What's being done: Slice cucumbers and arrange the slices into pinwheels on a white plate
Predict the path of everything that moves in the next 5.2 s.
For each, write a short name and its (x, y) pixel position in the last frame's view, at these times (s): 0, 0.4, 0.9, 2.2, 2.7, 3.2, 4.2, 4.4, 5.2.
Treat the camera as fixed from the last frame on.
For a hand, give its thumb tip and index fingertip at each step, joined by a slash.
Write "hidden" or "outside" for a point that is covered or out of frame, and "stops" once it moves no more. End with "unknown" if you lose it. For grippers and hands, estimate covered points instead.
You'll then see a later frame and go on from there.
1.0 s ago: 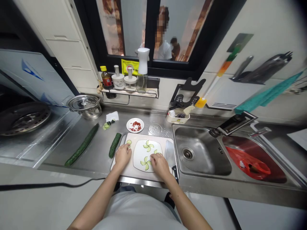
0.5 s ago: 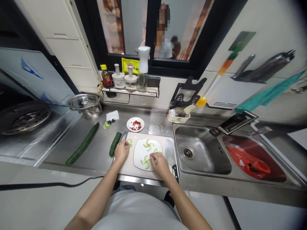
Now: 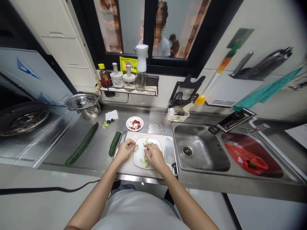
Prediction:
left hand: (134, 146)/(135, 145) (140, 149)/(141, 146) (141, 146)/(140, 145) (136, 147)/(138, 142) (135, 147)/(138, 143) (136, 146)/(138, 144) stops
right hand: (146, 150)/(143, 147) (143, 149)/(141, 150) (144, 149)/(142, 150) (141, 148)/(140, 151) (140, 147)/(140, 148) (139, 150)/(140, 149) (138, 153)/(140, 151) stops

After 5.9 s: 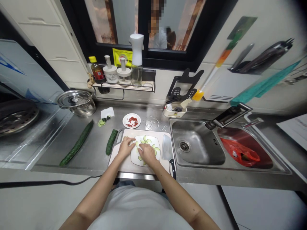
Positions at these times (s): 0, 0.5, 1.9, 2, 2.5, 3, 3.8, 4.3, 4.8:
thin cucumber slice: (126, 137) (126, 138) (139, 142) (140, 142) (140, 140) (136, 138) (137, 142) stops
left hand: (134, 143)/(135, 139) (125, 139)/(124, 136) (136, 137)/(136, 137) (135, 135)/(137, 138) (139, 139)/(139, 133) (139, 140)/(137, 132) (135, 144)/(135, 141) (134, 147)/(135, 145) (134, 146)/(135, 145)
right hand: (139, 148)/(139, 146) (143, 148)/(142, 148) (142, 139)/(141, 141) (142, 138)/(141, 140) (143, 138)/(141, 140) (141, 140)/(141, 141) (140, 142)/(139, 143) stops

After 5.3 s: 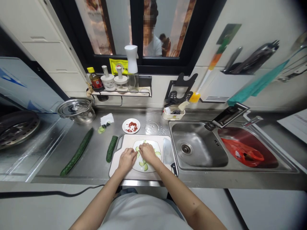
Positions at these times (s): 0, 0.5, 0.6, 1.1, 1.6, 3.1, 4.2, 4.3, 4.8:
left hand: (136, 154)/(138, 153) (136, 155)/(138, 154) (136, 155)/(138, 154) (136, 155)/(138, 154) (136, 155)/(138, 154) (135, 155)/(138, 153) (131, 150)/(132, 148) (129, 147)/(129, 145) (125, 130)/(126, 128)
right hand: (141, 149)/(140, 150) (141, 151)/(141, 152) (141, 151)/(141, 152) (143, 149)/(143, 150) (145, 150)/(144, 151) (144, 151)/(143, 150) (156, 145)/(154, 145) (155, 146)/(153, 145) (156, 152)/(155, 154)

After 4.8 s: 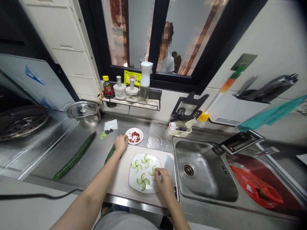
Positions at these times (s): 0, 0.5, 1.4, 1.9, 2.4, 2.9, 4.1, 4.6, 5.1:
small red chili piece: (132, 135) (132, 135) (132, 135) (133, 137) (144, 152) (146, 158) stops
left hand: (126, 139)/(128, 137) (130, 138)/(129, 138) (133, 139)/(131, 139) (134, 137)/(133, 138) (145, 152)/(144, 154) (146, 157)/(145, 159) (142, 157)/(144, 157) stops
right hand: (157, 171)/(154, 172) (159, 171)/(156, 172) (159, 171)/(156, 172) (159, 171)/(156, 171) (155, 158)/(152, 157) (147, 159)/(146, 159) stops

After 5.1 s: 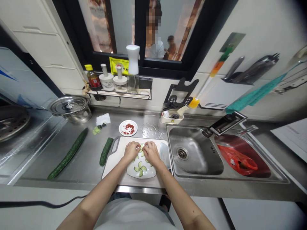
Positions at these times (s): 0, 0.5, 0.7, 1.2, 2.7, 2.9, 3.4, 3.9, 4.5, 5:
small red chili piece: hidden hidden hidden hidden (126, 128) (126, 128) (129, 129) (134, 132) (148, 157) (149, 159)
left hand: (139, 148)/(140, 147) (141, 148)/(140, 147) (141, 149)/(140, 147) (141, 148)/(141, 148) (124, 133)/(124, 132) (125, 130)/(126, 129) (130, 129)/(131, 128) (134, 133)/(135, 133) (147, 158)/(147, 159) (147, 160)/(148, 161)
right hand: (144, 150)/(142, 150) (145, 151)/(142, 150) (145, 149)/(144, 150) (144, 149)/(143, 149) (160, 155)/(159, 156) (160, 155)/(158, 156) (162, 156)/(160, 157) (160, 154)/(158, 155) (150, 159)/(149, 160) (152, 160)/(150, 162)

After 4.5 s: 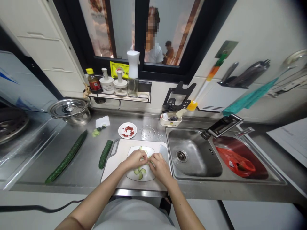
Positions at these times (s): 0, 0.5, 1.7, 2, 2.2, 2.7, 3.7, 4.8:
left hand: (146, 160)/(147, 162) (147, 162)/(148, 164) (146, 159)/(147, 160) (148, 159)/(148, 160) (148, 159)/(148, 160) (148, 159)/(147, 159) (147, 157)/(148, 158) (125, 128)/(125, 128)
right hand: (149, 161)/(148, 162) (151, 163)/(149, 165) (152, 161)/(151, 162) (152, 161)/(151, 162) (153, 162)/(152, 161) (153, 160)/(152, 160) (154, 158)/(153, 158) (161, 159)/(159, 160)

